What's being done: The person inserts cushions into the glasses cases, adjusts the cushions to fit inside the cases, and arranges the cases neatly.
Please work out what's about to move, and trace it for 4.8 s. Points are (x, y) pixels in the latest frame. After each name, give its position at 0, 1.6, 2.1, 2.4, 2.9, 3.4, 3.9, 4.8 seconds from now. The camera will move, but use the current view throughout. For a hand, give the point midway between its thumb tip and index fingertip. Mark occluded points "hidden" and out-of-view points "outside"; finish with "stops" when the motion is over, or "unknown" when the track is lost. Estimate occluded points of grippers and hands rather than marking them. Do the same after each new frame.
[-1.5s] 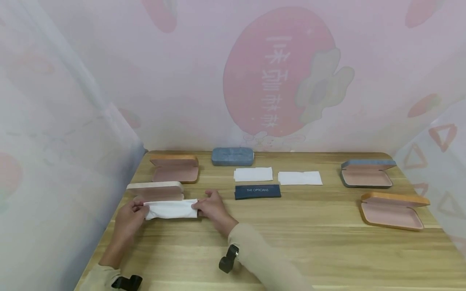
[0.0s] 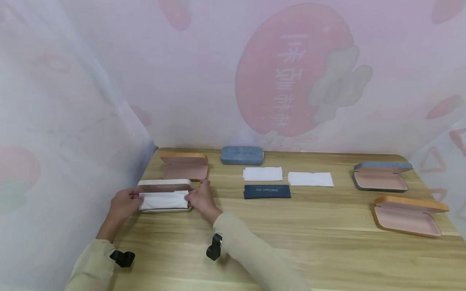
left hand: (134, 195) (129, 189) (136, 186) (136, 188) (135, 188) (136, 195) (133, 202) (137, 201)
right hand: (185, 189) (191, 181) (183, 180) (181, 182) (179, 187) (181, 193) (182, 199) (186, 198)

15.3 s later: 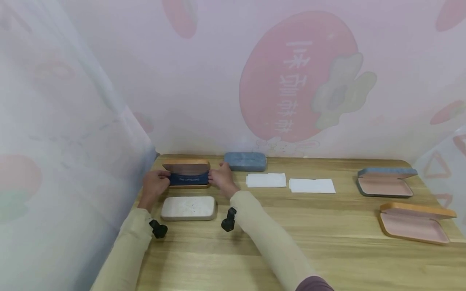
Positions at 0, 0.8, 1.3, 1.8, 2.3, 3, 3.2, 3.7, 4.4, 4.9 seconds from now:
left hand: (160, 178) (160, 176) (159, 175) (158, 175) (159, 167) (160, 169) (161, 170) (162, 180) (161, 175) unknown
right hand: (208, 167) (200, 169) (205, 168) (203, 167) (203, 164) (199, 163) (199, 166) (202, 176) (210, 174) unknown

